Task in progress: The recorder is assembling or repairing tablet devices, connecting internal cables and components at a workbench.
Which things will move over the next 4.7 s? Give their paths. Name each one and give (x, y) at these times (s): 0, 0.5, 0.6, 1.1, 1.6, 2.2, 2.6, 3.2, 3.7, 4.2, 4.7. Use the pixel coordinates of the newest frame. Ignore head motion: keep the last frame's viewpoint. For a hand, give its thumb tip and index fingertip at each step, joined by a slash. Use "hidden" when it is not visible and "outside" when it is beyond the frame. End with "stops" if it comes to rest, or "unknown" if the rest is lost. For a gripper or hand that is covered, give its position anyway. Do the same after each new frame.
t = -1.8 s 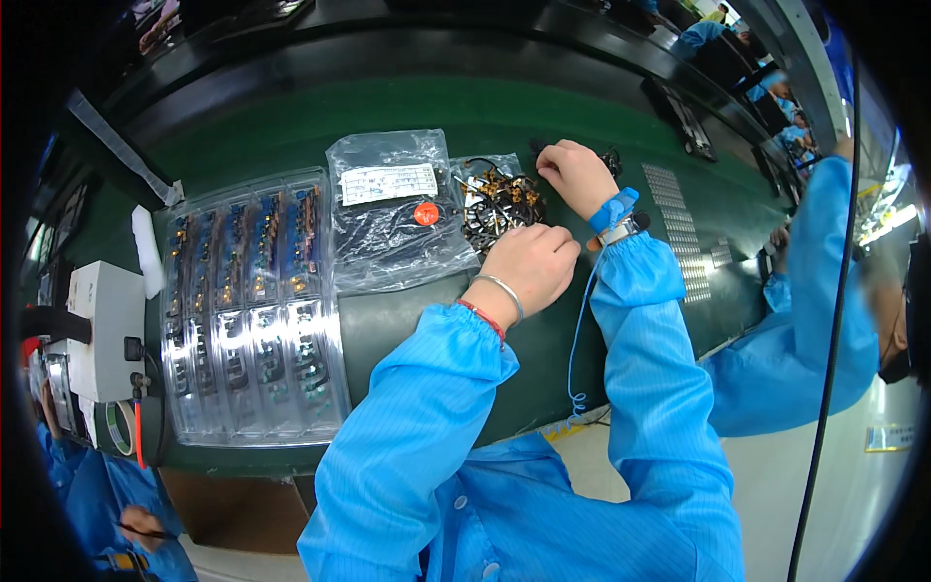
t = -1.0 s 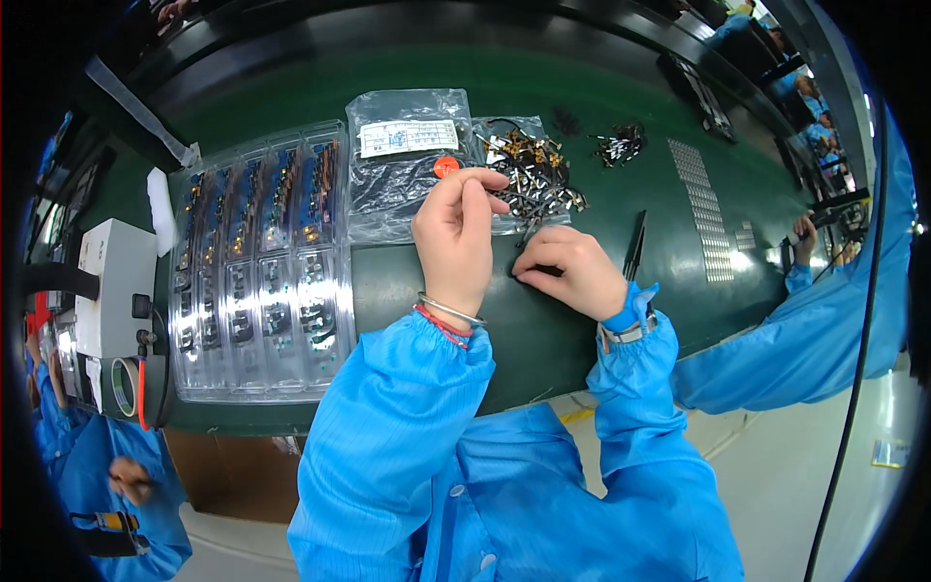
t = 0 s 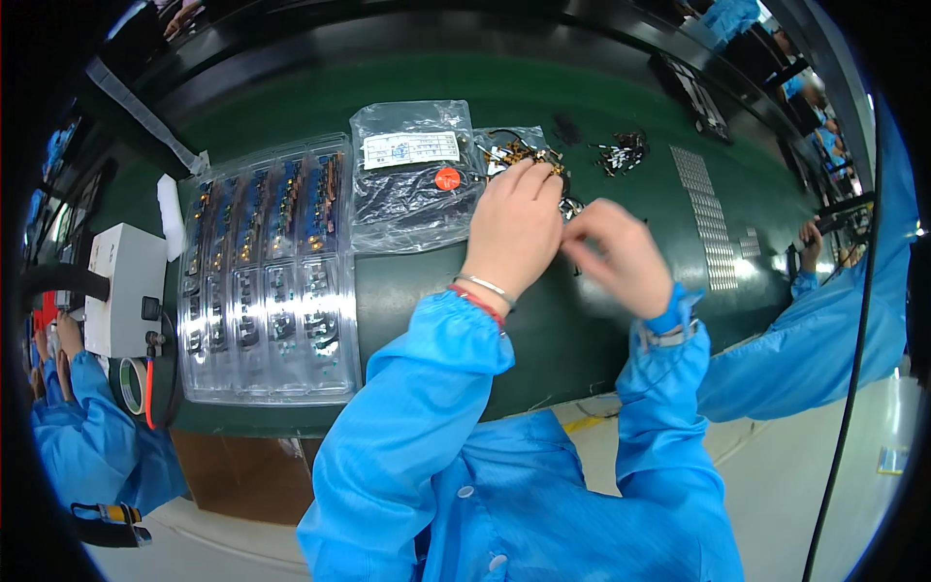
thin black flex cable with silver end: hidden hidden hidden hidden hidden (577, 162) (594, 153) (540, 218) (474, 298) (478, 331) hidden
left hand: (558, 200)/(564, 177) (577, 217)/(567, 179) (575, 217)/(564, 180) (579, 222)/(565, 179) (579, 221)/(565, 179) (582, 215)/(571, 176) (577, 214)/(559, 173) (576, 176)/(584, 156) (480, 224)/(502, 229) (516, 251)/(521, 250) (508, 247)/(509, 242)
right hand: (578, 242)/(576, 233) (577, 169)/(577, 162) (574, 171)/(573, 164) (576, 173)/(577, 166) (576, 172)/(577, 163) (587, 170)/(581, 157) (608, 155)/(603, 143) (686, 179)/(696, 163) (534, 240)/(533, 222) (534, 255)/(527, 237) (540, 255)/(534, 236)

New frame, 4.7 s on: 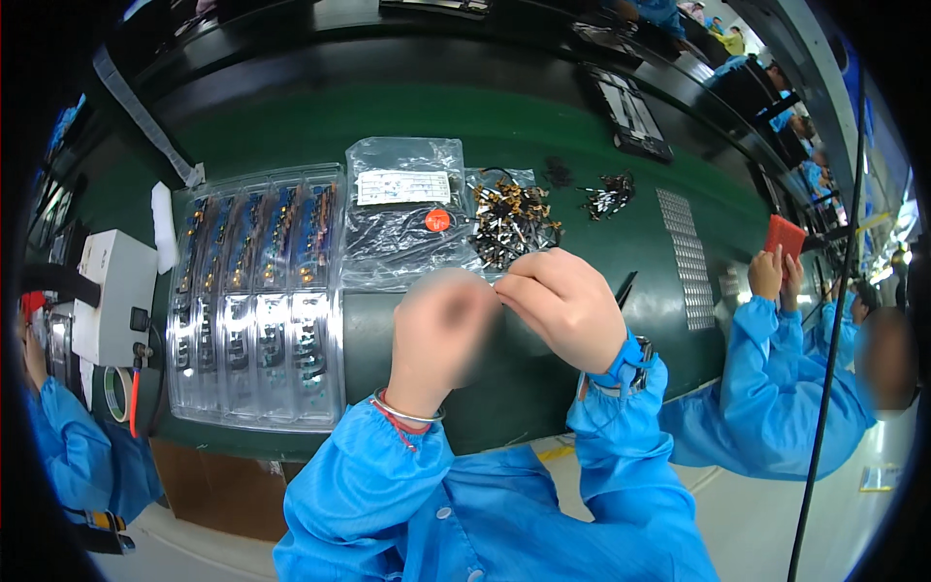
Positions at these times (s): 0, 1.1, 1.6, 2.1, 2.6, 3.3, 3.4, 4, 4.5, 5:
thin black flex cable with silver end: hidden hidden hidden hidden hidden (548, 265) (545, 260) (529, 300) (471, 345) (469, 340)
left hand: (482, 293)/(483, 287) (479, 294)/(487, 269) (481, 295)/(488, 271) (480, 294)/(488, 272) (501, 298)/(510, 286) (508, 303)/(517, 288) (532, 305)/(537, 282) (506, 255)/(534, 270) (512, 266)/(538, 274) (473, 251)/(475, 241)
right hand: (512, 301)/(507, 284) (556, 185)/(554, 178) (557, 182)/(557, 177) (550, 201)/(548, 195) (555, 314)/(550, 304) (556, 257)/(556, 256) (552, 250)/(554, 248) (547, 286)/(541, 267) (548, 307)/(527, 279) (540, 351)/(535, 337)

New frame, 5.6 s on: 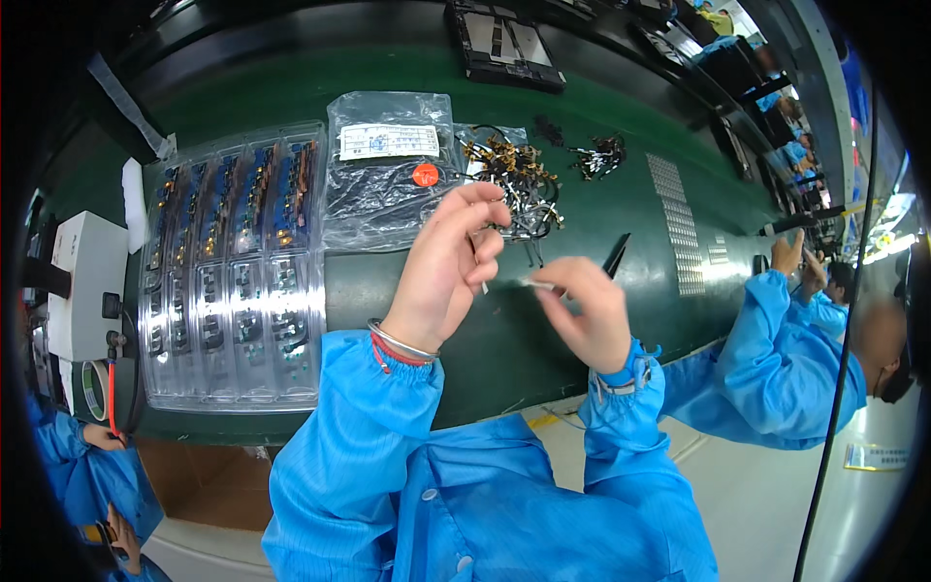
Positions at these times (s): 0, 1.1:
thin black flex cable with silver end: (543, 285) (526, 230)
left hand: (470, 189)/(484, 175) (519, 226)/(519, 218)
right hand: (545, 293)/(537, 277) (547, 230)/(549, 215)

